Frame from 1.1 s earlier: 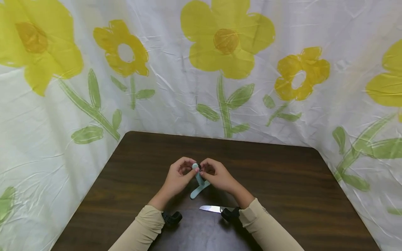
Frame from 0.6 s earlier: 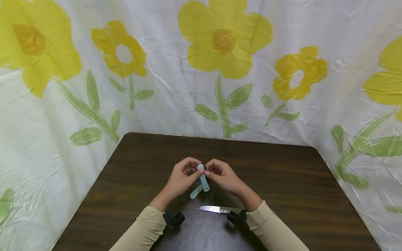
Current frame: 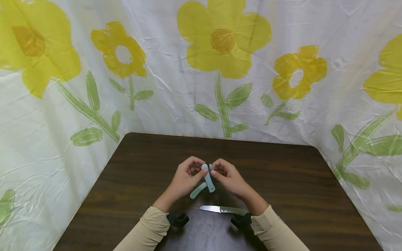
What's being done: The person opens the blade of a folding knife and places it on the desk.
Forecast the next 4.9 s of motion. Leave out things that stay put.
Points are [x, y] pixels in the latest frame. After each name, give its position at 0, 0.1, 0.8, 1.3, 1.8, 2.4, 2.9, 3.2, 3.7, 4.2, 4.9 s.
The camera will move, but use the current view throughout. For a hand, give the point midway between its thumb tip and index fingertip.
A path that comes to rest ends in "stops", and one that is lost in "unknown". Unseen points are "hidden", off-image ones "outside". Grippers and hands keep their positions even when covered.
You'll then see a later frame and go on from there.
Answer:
light blue folding knife: [209, 181] [210, 181] [214, 173] [216, 167] [214, 166] [214, 165] [216, 165] [217, 163] [217, 160] [218, 158] [220, 153]
left hand: [204, 168] [204, 167] [202, 160] [200, 155] [197, 153] [199, 153] [200, 152] [199, 150] [199, 148] stops
right hand: [208, 171] [209, 170] [220, 161] [227, 156] [227, 154] [226, 153] [229, 153] [230, 151] [233, 150] [235, 149] [238, 148]

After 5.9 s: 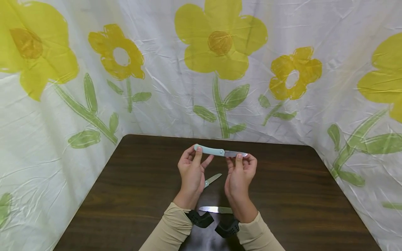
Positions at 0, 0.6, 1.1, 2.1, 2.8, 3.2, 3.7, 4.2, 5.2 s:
light blue folding knife: [220, 152] [218, 150] [216, 151] [211, 170] [206, 168] [203, 165] [203, 169] [203, 171] [203, 173]
left hand: [198, 146] [196, 145] [193, 148] [190, 172] [184, 167] [182, 164] [182, 169] [182, 172] [183, 173]
right hand: [239, 154] [237, 152] [237, 151] [230, 172] [225, 169] [222, 167] [220, 169] [220, 170] [220, 173]

